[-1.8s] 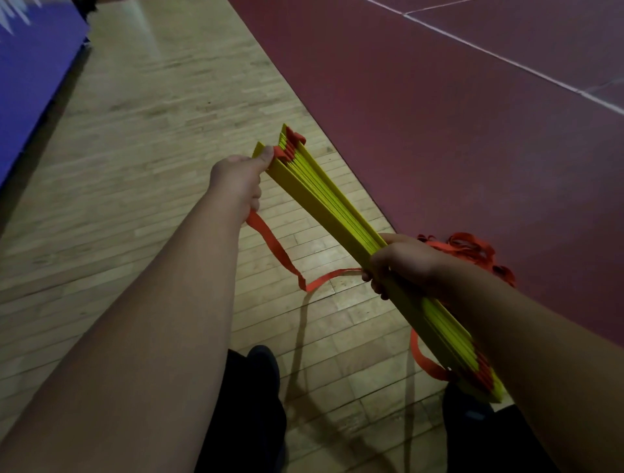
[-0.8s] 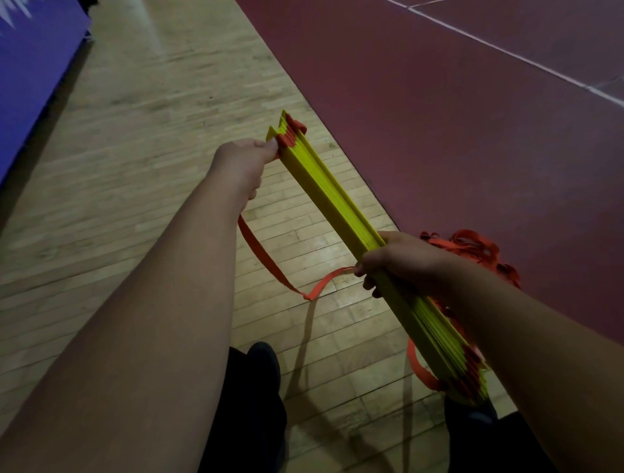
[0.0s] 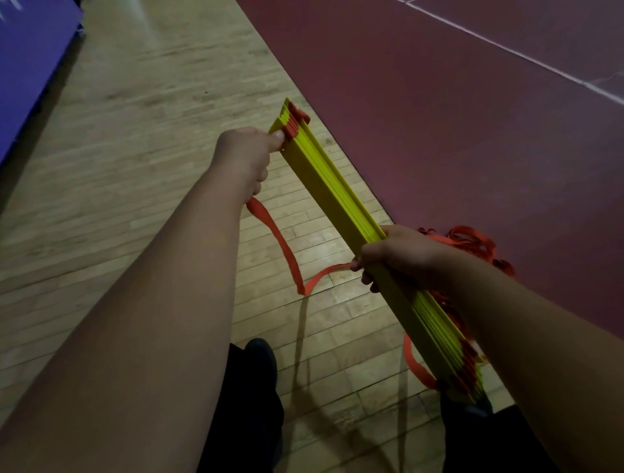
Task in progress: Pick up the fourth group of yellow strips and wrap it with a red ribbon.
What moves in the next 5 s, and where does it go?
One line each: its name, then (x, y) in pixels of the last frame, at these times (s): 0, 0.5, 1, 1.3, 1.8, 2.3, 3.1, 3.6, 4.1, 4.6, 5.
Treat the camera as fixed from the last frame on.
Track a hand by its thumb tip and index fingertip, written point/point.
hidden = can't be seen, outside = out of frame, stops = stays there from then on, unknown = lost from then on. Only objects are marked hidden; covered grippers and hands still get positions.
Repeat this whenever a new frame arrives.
bundle of yellow strips: (371, 242) (367, 220) (382, 206) (425, 211) (448, 230) (458, 237) (487, 241) (495, 240) (496, 236) (496, 238) (493, 240)
red ribbon: (294, 268) (326, 256) (310, 265) (344, 273) (438, 290) (374, 290) (411, 295) (414, 292) (409, 287) (423, 283) (400, 292)
left hand: (281, 133)/(277, 143) (376, 157)/(352, 183) (381, 133)/(371, 163) (389, 215)/(385, 249) (424, 247)/(393, 273) (402, 271)/(395, 277) (446, 284)/(439, 294) (443, 286)/(435, 294) (438, 280)/(443, 289) (472, 274)/(449, 277) (479, 316)/(459, 284)
right hand: (357, 261)/(356, 257) (350, 238)/(352, 228) (360, 216)/(365, 226) (405, 191)/(407, 212) (441, 202)/(439, 215) (447, 207)/(447, 219) (464, 211)/(469, 223) (470, 208)/(471, 220) (471, 205)/(471, 219) (472, 207)/(472, 218) (470, 212)/(459, 228)

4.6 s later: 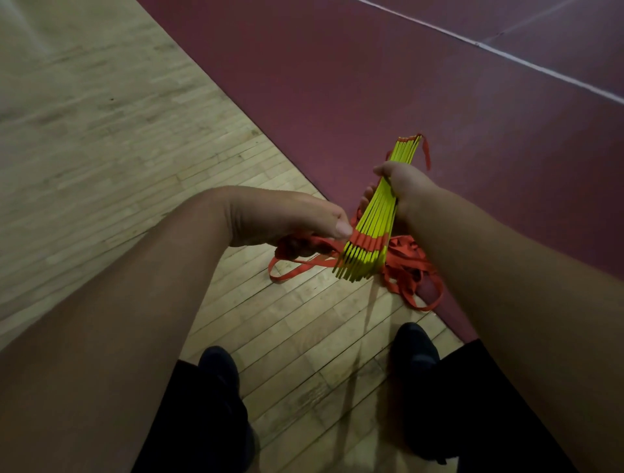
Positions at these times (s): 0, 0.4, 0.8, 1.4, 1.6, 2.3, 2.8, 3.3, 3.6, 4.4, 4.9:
bundle of yellow strips: (383, 201) (382, 204) (377, 209) (375, 202) (376, 200) (352, 179) (282, 177) (305, 173) (333, 182) (341, 189) (354, 191)
red ribbon: (312, 258) (293, 272) (287, 276) (288, 277) (286, 277) (297, 243) (262, 211) (276, 204) (266, 214) (265, 217) (265, 240)
left hand: (349, 240)/(338, 247) (364, 278)/(346, 251) (356, 293)/(341, 269) (373, 276)/(341, 258) (375, 275)/(342, 260) (290, 195)/(274, 215) (244, 105)/(250, 146) (289, 114)/(277, 161) (224, 106)/(219, 120) (240, 130)/(248, 148) (268, 181)/(266, 194)
right hand: (370, 176)/(370, 186) (369, 181)/(364, 198) (366, 184)/(362, 200) (361, 181)/(357, 199) (361, 178)/(356, 197) (327, 175)/(339, 191) (290, 218)/(297, 217) (284, 190)/(291, 185) (312, 194)/(318, 196) (314, 193)/(324, 193) (333, 170)/(340, 186)

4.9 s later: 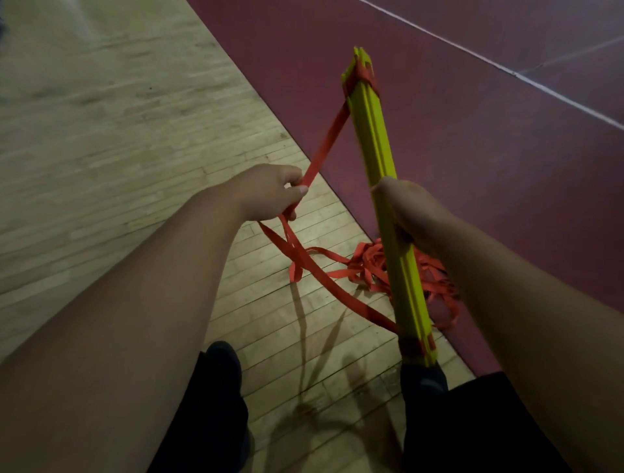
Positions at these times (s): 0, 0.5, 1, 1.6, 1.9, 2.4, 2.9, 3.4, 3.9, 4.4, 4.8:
bundle of yellow strips: (389, 207) (394, 217) (402, 224) (395, 239) (397, 239) (386, 250) (380, 257) (360, 258) (369, 258) (370, 261) (356, 262)
red ribbon: (295, 244) (298, 224) (300, 234) (317, 220) (317, 214) (315, 214) (319, 215) (301, 238) (302, 236) (320, 224) (320, 226)
left hand: (306, 186)/(302, 198) (311, 179)/(282, 207) (305, 219)/(295, 231) (328, 202)/(312, 211) (330, 199)/(318, 207) (328, 197)/(317, 204) (335, 196)/(321, 204) (339, 191)/(325, 198) (338, 182)/(325, 191) (338, 205)/(324, 210) (336, 207)/(321, 212)
right hand: (372, 183)/(375, 199) (362, 195)/(379, 188) (369, 198)/(387, 190) (369, 216)/(387, 193) (373, 215)/(388, 189) (360, 217)/(366, 221) (354, 220)/(362, 227) (370, 207)/(349, 216) (350, 199)/(348, 215) (345, 215)/(351, 214) (347, 228)/(346, 227)

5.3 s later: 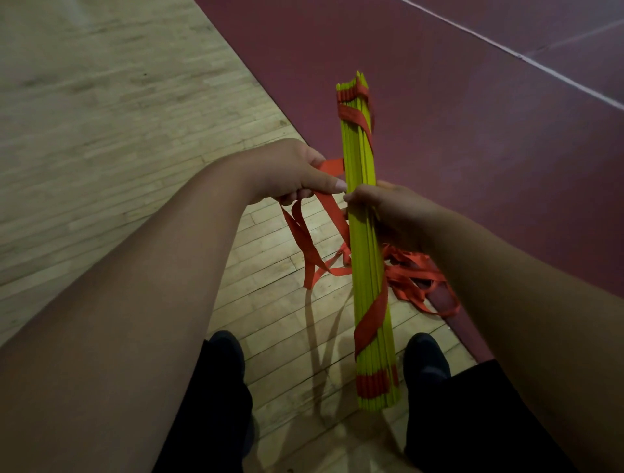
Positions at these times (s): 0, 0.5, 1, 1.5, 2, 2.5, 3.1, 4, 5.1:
bundle of yellow strips: (366, 239) (383, 247) (386, 237) (380, 242) (361, 251) (364, 246) (346, 238) (350, 188) (349, 181)
red ribbon: (327, 205) (310, 238) (332, 218) (323, 204) (294, 231) (295, 233) (293, 235) (309, 219) (315, 221)
left hand: (341, 185)/(324, 188) (335, 209)/(328, 206) (329, 208)/(322, 209) (321, 191)/(317, 195) (314, 198)/(310, 201) (317, 197)/(311, 200) (318, 198)/(309, 203) (326, 129)/(314, 155) (330, 122)/(323, 174)
right hand: (345, 197)/(347, 196) (338, 218)/(361, 225) (357, 217)/(378, 219) (353, 213)/(369, 201) (342, 221)/(347, 219) (331, 211)/(339, 205) (334, 220)/(332, 220) (333, 188)/(317, 197) (343, 209)/(339, 207)

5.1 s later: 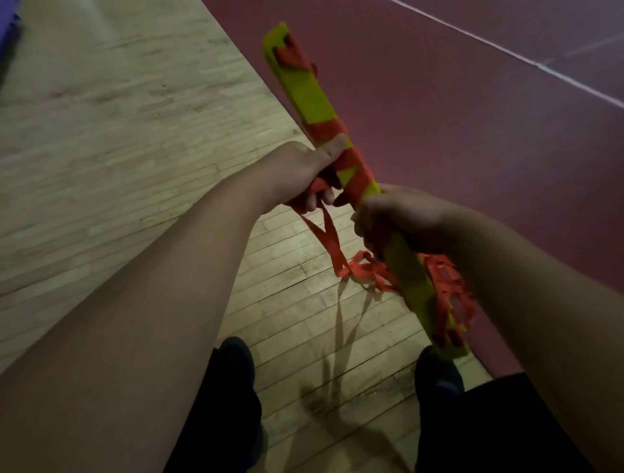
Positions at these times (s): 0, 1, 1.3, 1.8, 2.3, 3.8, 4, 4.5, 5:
bundle of yellow strips: (363, 193) (375, 202) (356, 205) (354, 209) (360, 201) (350, 201) (347, 209) (350, 191) (364, 186)
red ribbon: (329, 232) (324, 224) (320, 231) (321, 231) (321, 213) (326, 228) (321, 220) (321, 207) (325, 221)
left hand: (345, 135)/(336, 186) (346, 133)/(342, 172) (350, 150)/(333, 197) (345, 156)/(334, 191) (337, 141)/(327, 179) (341, 150)/(333, 200) (336, 155)/(325, 186) (329, 141)/(319, 164) (335, 131)/(320, 157)
right hand: (356, 220)/(352, 218) (354, 188)/(334, 211) (337, 218)/(348, 209) (325, 211)/(346, 209) (331, 205)/(346, 217) (339, 224)/(358, 207) (321, 231)/(350, 205) (334, 199)/(342, 188) (357, 207)/(332, 209)

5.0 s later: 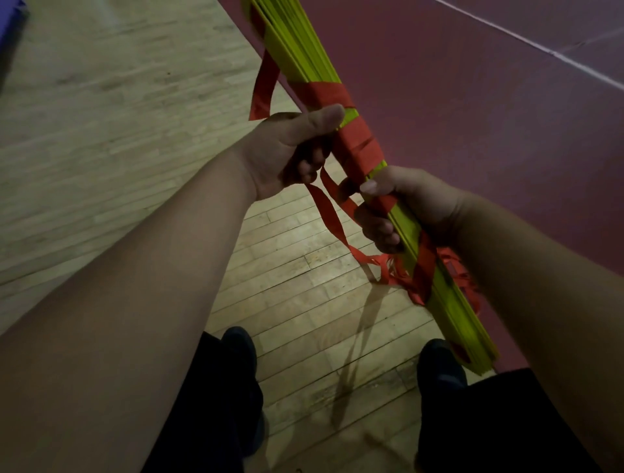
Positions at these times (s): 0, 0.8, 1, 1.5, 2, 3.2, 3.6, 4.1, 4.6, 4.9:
bundle of yellow strips: (371, 174) (365, 188) (362, 186) (361, 191) (358, 184) (359, 201) (358, 210) (349, 202) (356, 211) (365, 220)
red ribbon: (330, 210) (332, 205) (331, 203) (325, 206) (354, 155) (342, 168) (342, 181) (339, 174) (344, 179) (349, 187)
left hand: (342, 115)/(326, 142) (338, 148)/(330, 168) (347, 142)/(342, 169) (347, 135)/(341, 169) (347, 109)/(329, 142) (346, 126)/(334, 166) (345, 147)/(332, 174) (338, 141)/(323, 161) (332, 154)/(330, 166) (326, 181)/(329, 183)
right hand: (363, 195)/(337, 197) (346, 208)/(357, 195) (344, 206)/(357, 197) (339, 208)/(355, 205) (343, 210)/(323, 215) (338, 209)/(332, 217) (330, 217)/(341, 216) (326, 207)/(331, 212) (335, 219)/(338, 220) (333, 221)/(345, 219)

